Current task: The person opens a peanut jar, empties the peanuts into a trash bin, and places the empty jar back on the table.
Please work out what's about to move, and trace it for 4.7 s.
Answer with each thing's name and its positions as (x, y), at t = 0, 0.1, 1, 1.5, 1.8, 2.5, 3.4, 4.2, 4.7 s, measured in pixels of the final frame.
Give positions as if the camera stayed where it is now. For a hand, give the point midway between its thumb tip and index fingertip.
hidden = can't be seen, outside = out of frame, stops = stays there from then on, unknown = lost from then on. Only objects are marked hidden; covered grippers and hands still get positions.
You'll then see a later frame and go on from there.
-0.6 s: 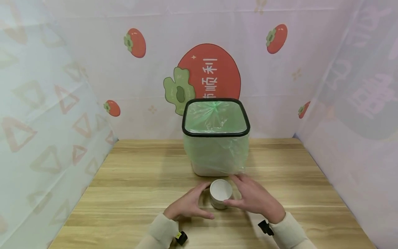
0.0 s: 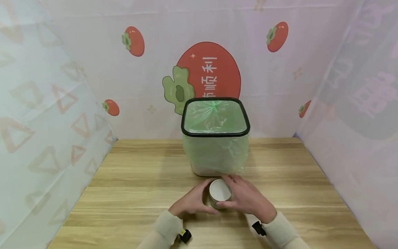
white round jar lid: (220, 190) (220, 190) (219, 190) (217, 188) (217, 189) (217, 192) (219, 192) (218, 193) (218, 199)
left hand: (216, 196) (216, 195) (221, 196) (221, 194) (220, 194) (220, 199) (223, 198) (223, 200) (222, 207)
right hand: (215, 189) (215, 190) (213, 192) (211, 190) (211, 191) (211, 196) (214, 195) (212, 198) (209, 203)

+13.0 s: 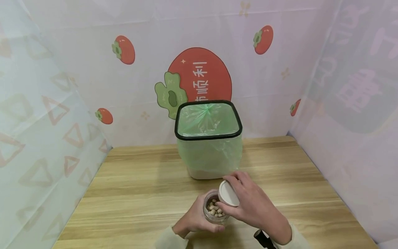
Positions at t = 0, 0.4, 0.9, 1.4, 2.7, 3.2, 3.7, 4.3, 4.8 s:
white round jar lid: (229, 194) (236, 192) (242, 188) (240, 189) (234, 200) stops
right hand: (218, 194) (224, 192) (230, 187) (229, 189) (225, 203) stops

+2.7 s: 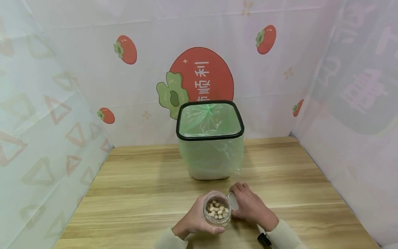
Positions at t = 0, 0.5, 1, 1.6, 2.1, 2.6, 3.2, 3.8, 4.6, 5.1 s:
clear peanut jar: (217, 210) (217, 211) (217, 211) (217, 213) (214, 214) (210, 211) (203, 205) (197, 191) (182, 172) (175, 162)
left hand: (223, 213) (222, 215) (222, 215) (223, 217) (220, 217) (216, 216) (209, 208) (204, 194) (190, 174) (184, 165)
right hand: (227, 204) (226, 205) (225, 206) (224, 205) (225, 202) (225, 194) (232, 180) (245, 142) (240, 109) (233, 113)

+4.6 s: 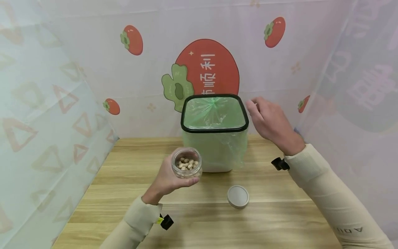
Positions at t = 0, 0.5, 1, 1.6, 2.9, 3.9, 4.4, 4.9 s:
clear peanut jar: (187, 164) (180, 154) (178, 146) (178, 141) (174, 122) (173, 114) (175, 110) (179, 107)
left hand: (194, 167) (188, 157) (186, 149) (185, 143) (181, 123) (179, 115) (180, 110) (184, 106)
right hand: (247, 103) (239, 107) (236, 113) stops

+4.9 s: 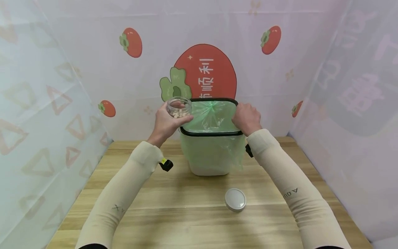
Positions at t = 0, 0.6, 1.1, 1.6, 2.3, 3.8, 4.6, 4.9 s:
clear peanut jar: (179, 110) (185, 107) (191, 106) (193, 103) (197, 105) (199, 109) (200, 112) (200, 113)
left hand: (184, 109) (190, 107) (194, 107) (196, 104) (198, 106) (199, 108) (201, 106) (202, 106)

